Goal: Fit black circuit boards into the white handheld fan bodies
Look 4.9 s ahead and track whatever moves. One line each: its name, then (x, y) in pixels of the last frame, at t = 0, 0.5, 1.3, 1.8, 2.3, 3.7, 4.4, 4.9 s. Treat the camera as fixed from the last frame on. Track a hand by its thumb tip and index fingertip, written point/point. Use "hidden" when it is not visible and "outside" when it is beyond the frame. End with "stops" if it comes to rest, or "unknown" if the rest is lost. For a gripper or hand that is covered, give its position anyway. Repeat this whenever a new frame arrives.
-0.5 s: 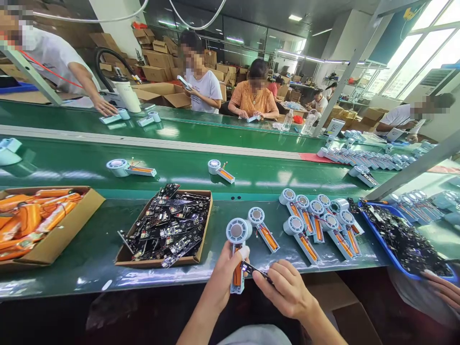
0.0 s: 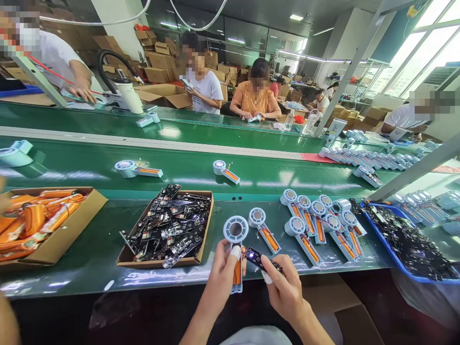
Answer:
white handheld fan body: (236, 248) (236, 252) (231, 251) (229, 251) (229, 241) (239, 225) stops
black circuit board: (262, 262) (248, 262) (248, 260) (244, 264) (235, 261) (230, 235) stops
white handheld fan body: (263, 228) (263, 228) (263, 228) (263, 228) (263, 228) (261, 228) (264, 241) (263, 243)
black circuit board: hidden hidden hidden hidden hidden hidden (258, 279) (238, 264)
left hand: (239, 247)/(235, 244) (233, 250)/(235, 243) (235, 247)/(236, 243) (235, 245)/(237, 241) (236, 243)/(230, 240) (183, 194)/(185, 193) (263, 263)/(260, 271) (247, 260)/(246, 264)
right hand: (270, 272)/(263, 258) (260, 270)/(252, 254) (258, 269)/(251, 251) (256, 276)/(252, 256) (243, 269)/(236, 246) (266, 236)/(259, 240) (263, 242)/(259, 241) (262, 251)/(253, 250)

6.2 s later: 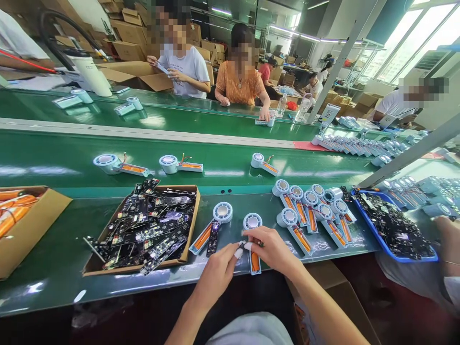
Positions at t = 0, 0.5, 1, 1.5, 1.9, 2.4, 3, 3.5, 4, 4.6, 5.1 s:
black circuit board: (241, 245) (234, 248) (236, 250) (232, 254) (229, 256) (227, 251) (235, 249) (233, 253) (232, 256) (260, 265) (267, 248)
left hand: (236, 252)/(247, 251) (236, 251)/(241, 257) (235, 252)/(236, 247) (233, 255)/(239, 245) (231, 255)/(239, 245) (229, 252)/(233, 237) (226, 259)/(244, 244) (233, 253)/(240, 243) (235, 254)/(243, 243) (240, 253)/(248, 243) (253, 248)/(252, 238)
right hand: (250, 242)/(242, 243) (255, 250)/(250, 238) (250, 242)/(243, 245) (247, 244)/(247, 250) (245, 242)/(242, 245) (255, 249)/(245, 241) (245, 239)/(245, 237) (249, 244)/(241, 245) (247, 241)/(242, 244) (254, 243)/(251, 241) (257, 252)/(259, 239)

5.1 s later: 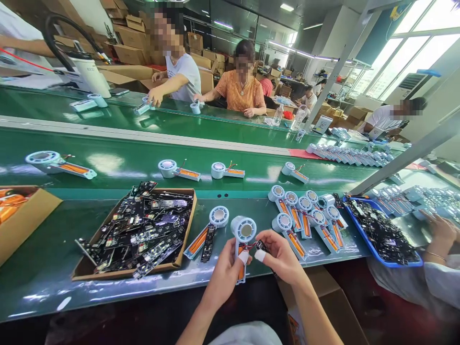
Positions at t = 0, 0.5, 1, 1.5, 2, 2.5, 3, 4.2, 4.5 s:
white handheld fan body: (209, 229) (209, 229) (209, 229) (209, 229) (209, 229) (214, 226) (225, 225) (220, 221) (218, 222)
black circuit board: (208, 243) (208, 243) (208, 243) (208, 243) (208, 243) (212, 231) (222, 232) stops
white handheld fan body: (243, 244) (243, 246) (247, 251) (246, 248) (243, 240) (254, 228) (257, 229) (241, 211) (238, 211)
black circuit board: (263, 251) (249, 276) (257, 270) (257, 261) (246, 253) (255, 237) (262, 238) (243, 217) (242, 218)
left hand: (249, 251)/(248, 242) (243, 249)/(242, 243) (248, 261)/(244, 244) (242, 249)/(247, 245) (242, 248)/(241, 240) (209, 239)/(211, 227) (215, 240)/(221, 224) (226, 223)/(219, 206) (223, 224)/(218, 207)
right hand: (253, 255)/(255, 243) (243, 288)/(251, 286) (252, 252)/(256, 277) (258, 271)/(253, 248) (253, 268)/(245, 238) (258, 250)/(260, 227) (261, 250)/(251, 230) (238, 234)/(238, 228) (234, 232)/(236, 220)

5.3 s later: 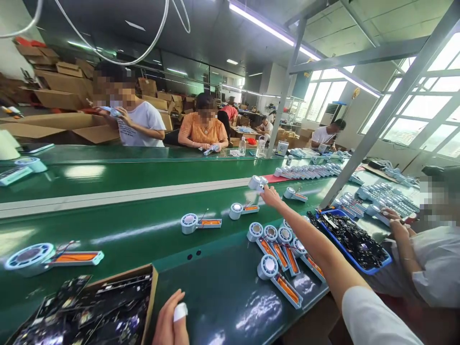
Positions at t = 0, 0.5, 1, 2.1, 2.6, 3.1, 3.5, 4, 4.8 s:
white handheld fan body: (257, 185) (269, 195) (292, 214) stops
white handheld fan body: (264, 183) (274, 192) (290, 206) stops
white handheld fan body: (198, 223) (198, 223) (198, 223) (198, 223) (221, 296) (221, 304) (215, 324) (218, 329) (219, 330)
white handheld fan body: (242, 210) (242, 210) (239, 206) (237, 279) (235, 275) stops
black circuit board: hidden hidden hidden hidden (114, 274) outside outside outside outside
right hand: (257, 194)/(260, 190) (267, 196)/(268, 192) (234, 219)/(233, 215) (256, 314)/(247, 304) (222, 300)/(216, 311) (227, 310)/(215, 309) (228, 326)/(210, 331) (212, 340)/outside (213, 340)/outside

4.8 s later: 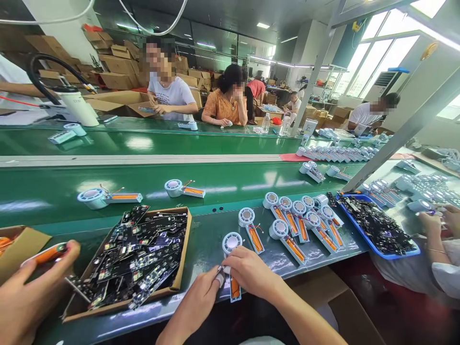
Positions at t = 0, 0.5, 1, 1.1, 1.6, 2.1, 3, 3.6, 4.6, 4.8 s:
black circuit board: (219, 272) (210, 275) (212, 266) (212, 267) (215, 270) (210, 276) (213, 266) (211, 272) (215, 270) (226, 265)
left hand: (219, 274)/(226, 280) (214, 275)/(216, 265) (215, 270)/(221, 268) (219, 268)/(224, 270) (216, 272)/(218, 264) (213, 276)/(221, 267) (207, 274)/(208, 260) (211, 276)/(216, 262) (214, 272)/(224, 265) (216, 273)/(226, 260)
right hand: (229, 267)/(222, 272) (250, 259)/(243, 249) (227, 264)/(220, 269) (227, 265)/(219, 270) (229, 260)/(221, 264) (225, 264)/(217, 266) (230, 263)/(226, 269) (226, 262)/(217, 267) (223, 262)/(217, 267) (225, 259)/(221, 260)

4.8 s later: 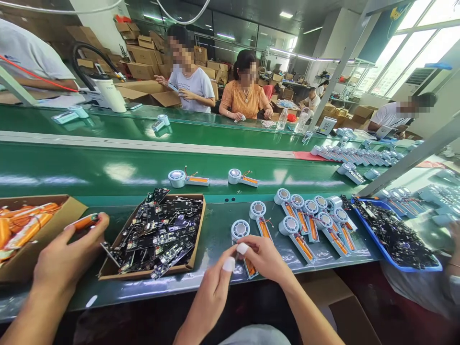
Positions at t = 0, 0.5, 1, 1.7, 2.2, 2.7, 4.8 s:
white handheld fan body: (244, 244) (245, 251) (234, 249) (233, 255) (240, 252) (240, 248) (236, 230)
black circuit board: (237, 253) (261, 279) (258, 248) (242, 261) (249, 268) (250, 259) (241, 243)
left hand: (229, 259)/(237, 248) (253, 262)/(253, 253) (237, 252)/(237, 246) (225, 253)/(236, 249) (243, 260)/(240, 246) (240, 253)/(240, 243) (195, 208)/(189, 202)
right hand: (237, 248)/(233, 248) (245, 267)/(246, 264) (251, 249)/(251, 239) (237, 263)/(250, 283) (248, 256)/(251, 280) (253, 269)/(248, 247) (263, 223)/(258, 225)

